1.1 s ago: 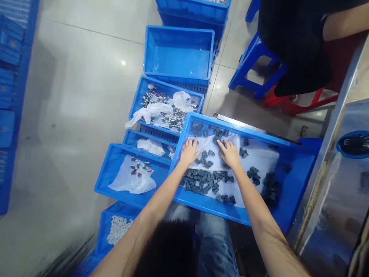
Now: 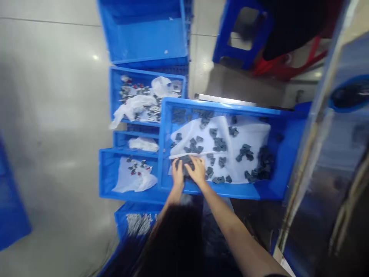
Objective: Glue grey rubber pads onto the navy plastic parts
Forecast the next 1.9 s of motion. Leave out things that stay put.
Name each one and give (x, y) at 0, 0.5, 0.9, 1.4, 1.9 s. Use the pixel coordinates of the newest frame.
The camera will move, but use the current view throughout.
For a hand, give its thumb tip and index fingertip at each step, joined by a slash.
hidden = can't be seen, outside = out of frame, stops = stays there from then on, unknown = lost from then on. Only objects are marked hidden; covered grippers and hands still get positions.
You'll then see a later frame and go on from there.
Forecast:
handful of navy plastic parts: (186, 165) (192, 168) outside outside hidden
left hand: (178, 161)/(179, 158) (196, 167)/(193, 158) outside outside (193, 195)/(198, 188)
right hand: (185, 165)/(186, 158) (192, 172)/(194, 164) outside outside outside

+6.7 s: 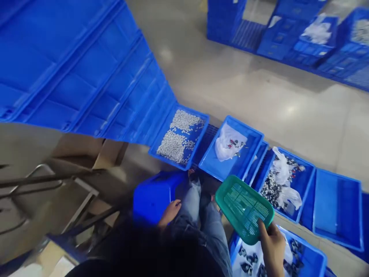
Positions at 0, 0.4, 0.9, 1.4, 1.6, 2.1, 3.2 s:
green plastic basket: (244, 209) (191, 147) (177, 129) (174, 137) (184, 124) (189, 125) (189, 125)
handful of grey rubber pads: hidden hidden hidden hidden hidden (176, 148) (188, 129)
right hand: (258, 219)/(257, 227) (199, 150)/(201, 154) (182, 135)/(183, 137) (182, 139)/(184, 141) (190, 131)/(190, 132) (182, 142)/(186, 139) unknown

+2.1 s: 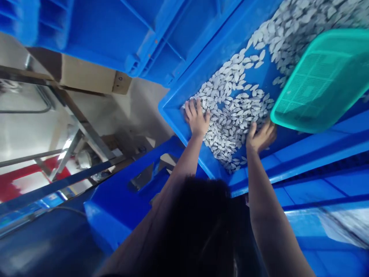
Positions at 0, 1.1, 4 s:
handful of grey rubber pads: (228, 127) (307, 95) hidden
left hand: (210, 108)/(199, 97) (291, 77)/(276, 68) (228, 81)/(219, 74)

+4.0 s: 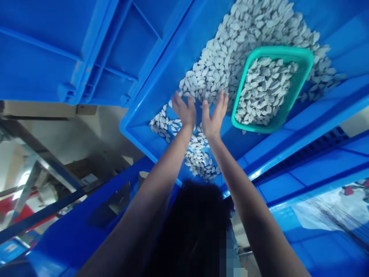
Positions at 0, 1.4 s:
left hand: (189, 93)/(180, 86) (262, 86)/(258, 77)
right hand: (216, 100)/(230, 89) (323, 91)/(339, 90)

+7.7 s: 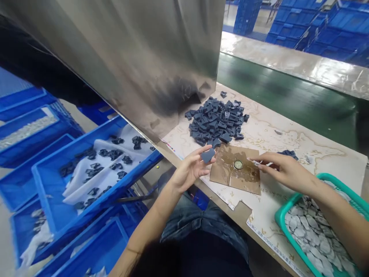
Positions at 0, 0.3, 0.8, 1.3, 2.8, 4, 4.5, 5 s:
navy plastic part: (208, 155) (206, 162) (203, 160) (199, 160) (223, 168) (226, 178) (278, 104) (297, 109)
grey rubber pad: (255, 163) (244, 161) (241, 156) (231, 157) (237, 166) (233, 169) (285, 104) (301, 114)
left hand: (206, 158)/(210, 148) (212, 165)/(209, 155) (207, 163)/(206, 157) (206, 163)/(205, 158) (231, 176)/(226, 169) (229, 182)/(229, 179) (209, 146)/(204, 134) (221, 146)/(224, 132)
right hand: (258, 165)/(249, 163) (246, 165)/(240, 163) (245, 162)/(237, 156) (238, 160)/(239, 161) (242, 172)/(242, 167) (235, 172)/(241, 174) (289, 104)/(295, 108) (319, 118)/(322, 123)

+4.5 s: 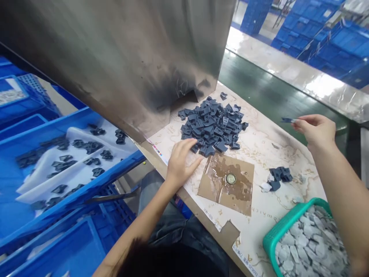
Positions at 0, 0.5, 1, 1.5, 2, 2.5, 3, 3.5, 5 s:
navy plastic part: (287, 120) (308, 130) stops
grey rubber pad: (294, 121) (311, 136) stops
navy plastic part: hidden hidden (215, 140) (213, 141) (208, 156) (199, 160) (201, 160) (201, 158) (212, 180)
grey rubber pad: hidden hidden hidden (315, 229) (267, 195) (232, 181) (234, 178) (228, 178) (224, 184)
left hand: (201, 154)/(197, 139) (215, 155)/(219, 140) (214, 144)/(220, 130) (217, 142)/(220, 131) (213, 160)/(214, 152) (205, 165)/(200, 152) (206, 164)/(203, 154) (204, 163)/(204, 153) (213, 185)/(217, 178)
right hand: (293, 118)/(299, 124) (321, 137)/(323, 143) (310, 229)/(302, 223) (312, 228)/(311, 229) (265, 199)/(262, 189) (230, 185)/(229, 180) (236, 179)/(232, 177) (233, 180)/(225, 180) (229, 186)/(221, 183)

